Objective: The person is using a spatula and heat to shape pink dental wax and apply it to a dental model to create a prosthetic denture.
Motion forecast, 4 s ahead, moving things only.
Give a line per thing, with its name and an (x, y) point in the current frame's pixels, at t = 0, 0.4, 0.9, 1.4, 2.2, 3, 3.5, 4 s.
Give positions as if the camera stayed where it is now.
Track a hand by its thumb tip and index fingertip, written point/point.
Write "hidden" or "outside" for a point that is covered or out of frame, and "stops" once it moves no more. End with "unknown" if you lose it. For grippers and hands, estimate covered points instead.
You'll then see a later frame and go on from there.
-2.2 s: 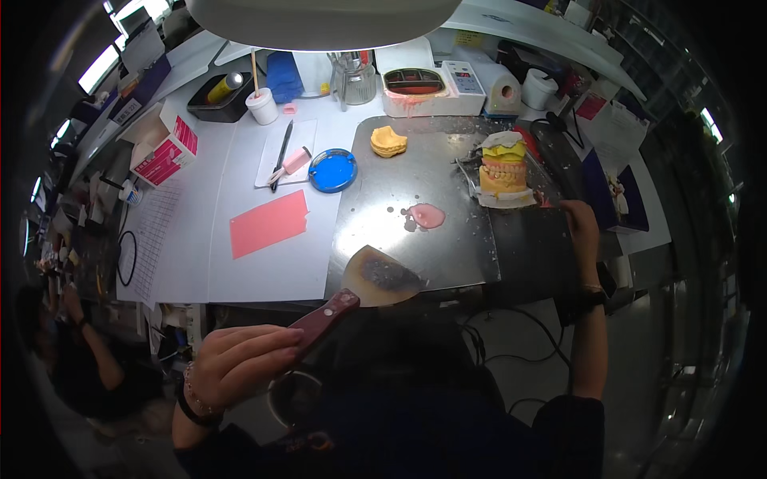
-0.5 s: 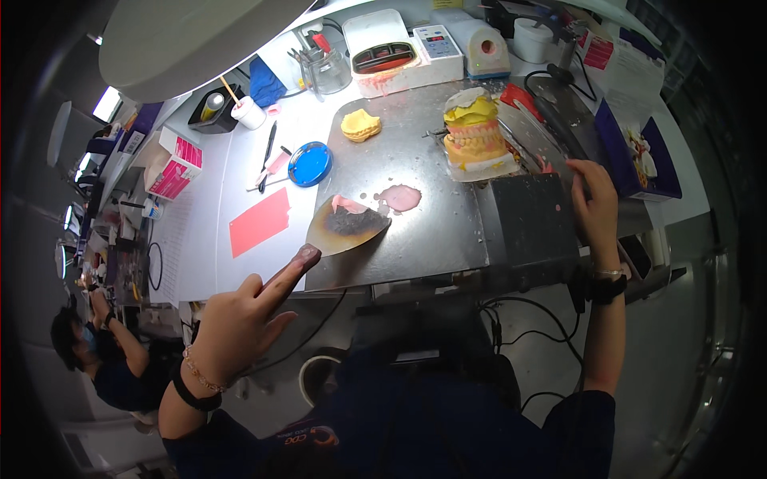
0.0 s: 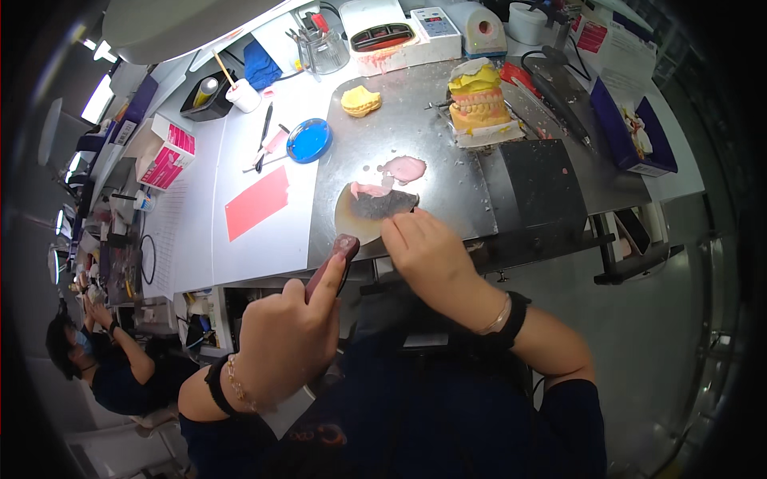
wide metal spatula with red-brown handle: (351, 236) (346, 230) (336, 218) (333, 215) (345, 219) (362, 181) (350, 179) (345, 180)
pale pink wax residue: (404, 169) (404, 169) (404, 169) (404, 169) (404, 169) (411, 154) (417, 158) (412, 162)
left hand: (328, 303)/(341, 255) (318, 293)/(337, 246) (311, 279)/(329, 227) (305, 273)/(332, 222) (318, 290)/(330, 231) (341, 234)/(353, 190) (334, 218)/(350, 180) (332, 222)/(344, 183)
right hand: (399, 257)/(393, 225) (369, 233)/(374, 212) (361, 225)/(362, 203) (353, 218)/(358, 203) (371, 228)/(371, 212) (386, 194)/(387, 187) (376, 193)/(375, 188) (365, 190)/(368, 181)

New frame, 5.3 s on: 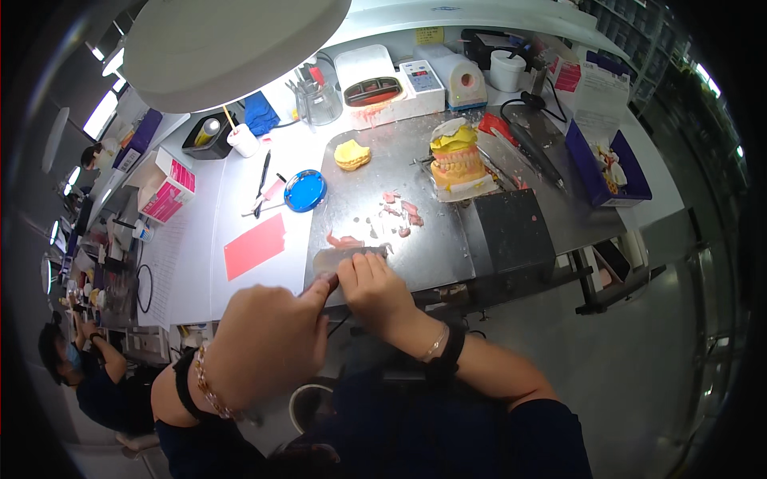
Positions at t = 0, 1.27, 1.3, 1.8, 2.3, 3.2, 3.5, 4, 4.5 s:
wide metal spatula with red-brown handle: (331, 272) (351, 381) (361, 382) (380, 352) (385, 346) (382, 375) (383, 373) (366, 371) (361, 375)
wooden-handled brush: hidden hidden hidden hidden hidden (454, 341) (366, 190) (442, 307) (424, 322)
left hand: (315, 320)/(323, 292) (294, 407)/(306, 372) (303, 410)/(316, 378) (336, 365)/(351, 355) (340, 359)/(358, 350) (343, 401)/(352, 383) (351, 403)/(358, 384) (338, 398)/(346, 382) (336, 402)/(342, 387)
right hand: (350, 273)/(353, 266) (440, 379)/(440, 371) (436, 387)/(434, 378) (499, 296)/(496, 280) (501, 307)/(498, 290) (464, 347)/(457, 341) (381, 193)/(373, 175) (479, 326)/(464, 313) (454, 325)/(430, 312)

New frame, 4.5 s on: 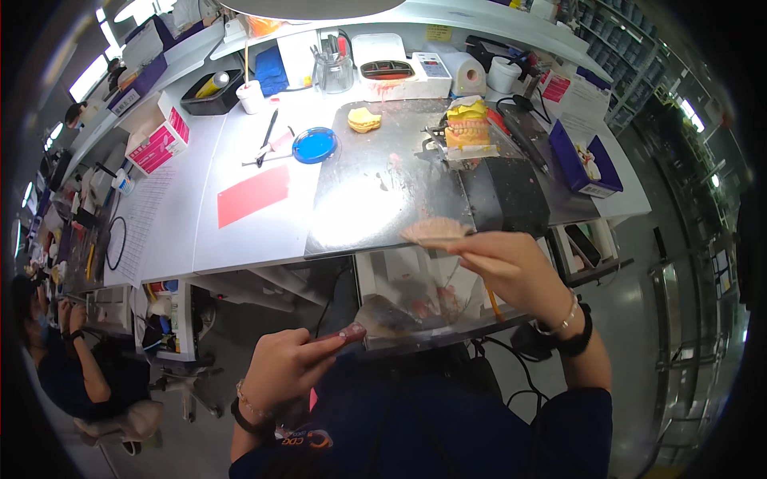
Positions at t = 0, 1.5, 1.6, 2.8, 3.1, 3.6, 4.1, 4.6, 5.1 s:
wide metal spatula with red-brown handle: (363, 329) (380, 207) (379, 210) (380, 210) (373, 216) (361, 163) (355, 220) (398, 198) (378, 308)
wooden-handled brush: (457, 241) (489, 302) (484, 299) (453, 291) stops
left hand: (333, 361)/(343, 342) (342, 245)/(362, 213) (338, 252)/(357, 219) (371, 262)/(384, 229) (365, 262)/(379, 229) (360, 192)/(378, 167) (357, 238)/(372, 208) (385, 250)/(405, 216) (333, 355)/(344, 325)
right hand: (472, 259)/(450, 245) (474, 315)/(469, 296) (470, 317)/(462, 296) (394, 228)/(394, 219) (389, 224)/(389, 211) (369, 177)/(370, 177) (370, 215)/(367, 210) (412, 203)/(411, 186) (442, 290)/(435, 271)

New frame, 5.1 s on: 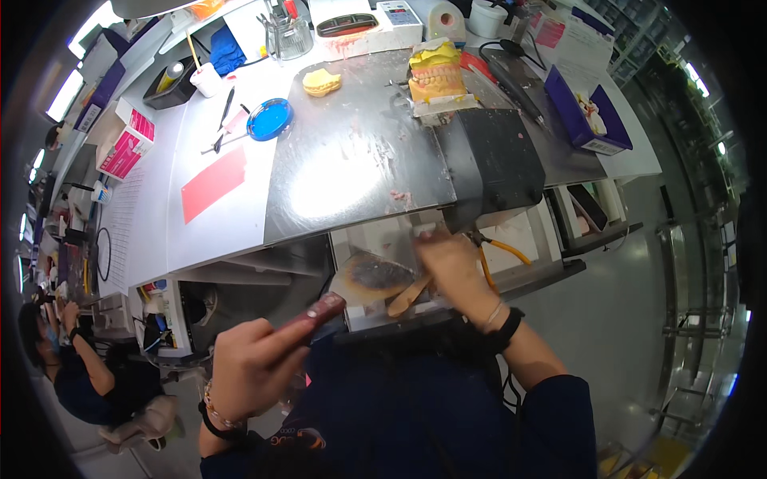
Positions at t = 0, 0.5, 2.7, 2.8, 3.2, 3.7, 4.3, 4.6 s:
small red-pink wax scrap: hidden hidden hidden hidden (516, 119) (516, 119) (515, 121) (551, 209)
left hand: (297, 352)/(303, 322) (272, 317)/(288, 303) (389, 338)/(397, 318) (442, 308)/(450, 269) (500, 169)/(489, 116) (503, 179)/(496, 127) (372, 343)/(366, 291) (354, 297)/(336, 263)
right hand: (427, 261)/(417, 241) (409, 250)/(401, 248) unknown

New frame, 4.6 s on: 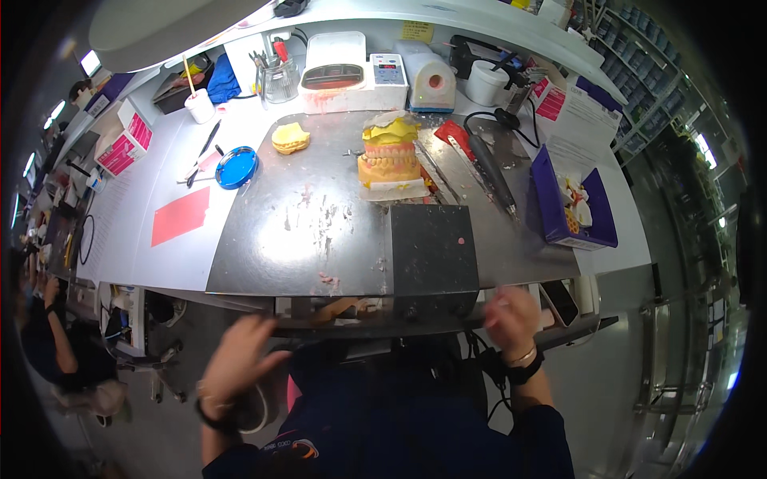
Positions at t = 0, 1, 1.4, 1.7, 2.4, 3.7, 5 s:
slim wax knife with reddish handle: hidden hidden (459, 112) (450, 154) (447, 108) hidden hidden
left hand: (284, 357)/(273, 321) (350, 128)/(362, 111) (326, 111)/(365, 120) (290, 102)/(334, 112) (360, 228)/(375, 110) (158, 284)/(180, 304) (102, 297)/(86, 278)
right hand: (480, 309)/(482, 305) (409, 170)/(404, 138) (439, 127)/(426, 114) (423, 141)/(423, 136) (454, 104)/(446, 108) (454, 144)/(454, 125) (440, 154)/(437, 139)

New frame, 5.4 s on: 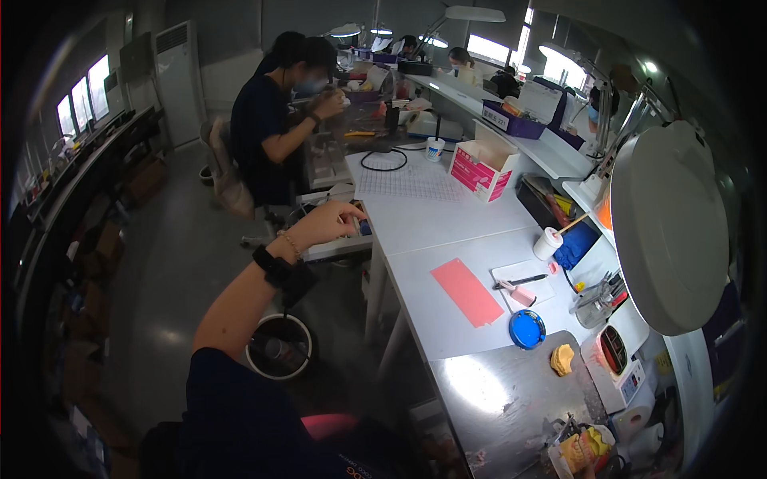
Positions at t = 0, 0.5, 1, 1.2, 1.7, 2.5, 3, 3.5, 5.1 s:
left hand: (358, 231)/(363, 221) (353, 230)/(357, 230) (403, 249)/(382, 216) (419, 253)/(412, 216) (405, 264)/(401, 235) (459, 354)/(452, 344) unknown
right hand: (573, 473)/(585, 462) (565, 474)/(573, 463) (570, 478)/(580, 464) outside/(578, 469) outside/(590, 468) outside outside outside outside

